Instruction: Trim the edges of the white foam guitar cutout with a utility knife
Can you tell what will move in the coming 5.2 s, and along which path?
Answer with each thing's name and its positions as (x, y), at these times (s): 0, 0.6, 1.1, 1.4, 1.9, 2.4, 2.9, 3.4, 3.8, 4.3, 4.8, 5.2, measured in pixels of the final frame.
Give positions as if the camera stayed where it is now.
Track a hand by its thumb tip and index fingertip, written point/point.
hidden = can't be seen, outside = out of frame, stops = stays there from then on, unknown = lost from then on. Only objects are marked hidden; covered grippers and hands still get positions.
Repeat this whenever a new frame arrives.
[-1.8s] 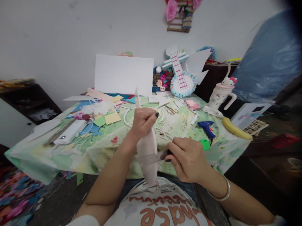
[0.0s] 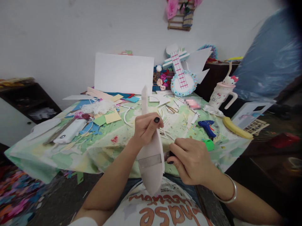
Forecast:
white foam guitar cutout: (150, 151) (150, 159) (150, 163) (150, 163) (152, 163) (152, 163) (153, 157) stops
green utility knife: (171, 154) (170, 166) (174, 170) (174, 170) (170, 167) (172, 167) (174, 164) (176, 168) (174, 168) (172, 165) (171, 165) (175, 164)
left hand: (157, 119)/(162, 129) (152, 121)/(149, 133) (154, 131)/(150, 141) (156, 132)/(152, 141) (160, 134)/(155, 143) (160, 135)/(158, 144) (142, 117)/(149, 130) (140, 119)/(142, 133) (141, 119)/(141, 133) (144, 118)/(141, 133) (146, 117)/(143, 133) (143, 117)/(142, 133)
right hand: (168, 157)/(173, 158) (165, 169)/(172, 167) (170, 174)/(176, 173) (170, 175)/(176, 174) (166, 170)/(173, 170) (169, 170)/(175, 171) (170, 168)/(175, 168) (172, 171)/(178, 173) (171, 172)/(177, 173) (170, 168)/(175, 171) (169, 168)/(175, 172) (174, 165)/(176, 166)

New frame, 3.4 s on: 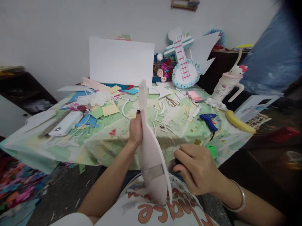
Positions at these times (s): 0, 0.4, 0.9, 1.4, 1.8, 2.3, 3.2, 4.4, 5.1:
green utility knife: (177, 163) (175, 163) (173, 160) (173, 161) (176, 159) (176, 160) (177, 159) (174, 157) (178, 153)
left hand: (139, 111)/(140, 126) (139, 110)/(140, 126) (143, 109)/(140, 126) stops
right hand: (173, 166)/(178, 167) (172, 168)/(178, 168) (171, 164)/(176, 166) (170, 164)/(176, 167) (176, 161)/(177, 161) (180, 162)/(174, 161) (180, 162)/(177, 163) (178, 161)/(177, 164) (180, 157)/(180, 161)

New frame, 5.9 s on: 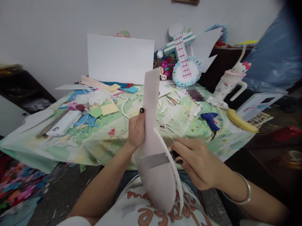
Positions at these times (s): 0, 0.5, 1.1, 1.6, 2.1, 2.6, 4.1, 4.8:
white foam guitar cutout: (153, 151) (153, 154) (156, 158) (155, 157) (153, 157) (157, 157) stops
green utility knife: (175, 154) (176, 152) (174, 149) (174, 147) (175, 146) (172, 145) (173, 142) (171, 141)
left hand: (144, 108)/(141, 127) (144, 109)/(140, 127) (146, 109)/(142, 127) (146, 109)/(143, 127) (145, 109)/(141, 127) (149, 110)/(145, 128) stops
right hand: (178, 159)/(176, 162) (179, 156)/(178, 159) (180, 155)/(174, 154) (177, 153)/(173, 153) (177, 149)/(178, 153) (173, 149)/(173, 152) (174, 147)/(172, 147) (173, 145)/(172, 146)

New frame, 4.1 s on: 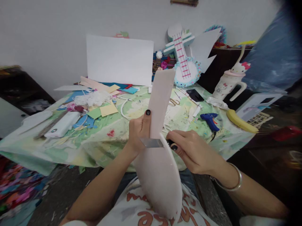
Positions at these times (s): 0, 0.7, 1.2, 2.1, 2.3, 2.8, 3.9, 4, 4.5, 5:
white foam guitar cutout: (156, 158) (156, 158) (155, 153) (137, 84) (132, 87) (147, 138) (162, 135) stops
green utility knife: (172, 144) (170, 143) (174, 139) (190, 120) (182, 122) (159, 130) (171, 147) stops
left hand: (149, 111)/(145, 130) (149, 112)/(145, 130) (149, 106)/(142, 124) (116, 73)/(119, 81) (131, 93)/(127, 93) (146, 130)/(150, 126) (160, 147)/(164, 140) stops
right hand: (173, 149)/(171, 149) (173, 147)/(171, 148) (173, 140)/(171, 143) (189, 105)/(180, 115) (176, 104)/(169, 111) (159, 131)/(152, 134) (172, 149)/(163, 144) (172, 148)/(163, 144) (171, 146)/(165, 150) (171, 145)/(170, 153)

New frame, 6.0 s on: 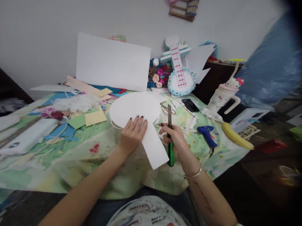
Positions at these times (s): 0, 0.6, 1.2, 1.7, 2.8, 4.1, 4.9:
white foam guitar cutout: (139, 119) (139, 113) (114, 111) (98, 122) (98, 124) (98, 125) (97, 125)
green utility knife: (170, 138) (177, 140) (170, 119) (179, 121) (168, 152) (166, 152) (166, 156)
left hand: (143, 129)/(148, 123) (121, 121)/(109, 103) (135, 134)/(133, 113) (147, 123)/(141, 122) (150, 124)/(147, 126) stops
right hand: (160, 127)/(161, 129) (164, 139)/(162, 131) (156, 127)/(158, 122) (167, 113)/(168, 115) (161, 133)/(157, 135) (160, 136)/(156, 134) (156, 140)/(155, 136)

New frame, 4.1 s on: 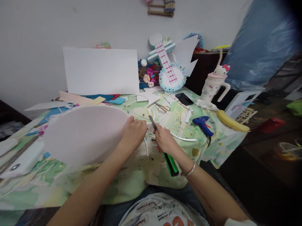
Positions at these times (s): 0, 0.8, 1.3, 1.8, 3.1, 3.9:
green utility knife: (164, 149) (164, 152) (165, 156) (165, 154) (164, 151) (165, 157)
right hand: (156, 134)/(153, 133) (153, 138)/(151, 135) (156, 139)/(153, 138) (154, 139)/(151, 136) (155, 136)/(151, 133) (155, 140)/(153, 138)

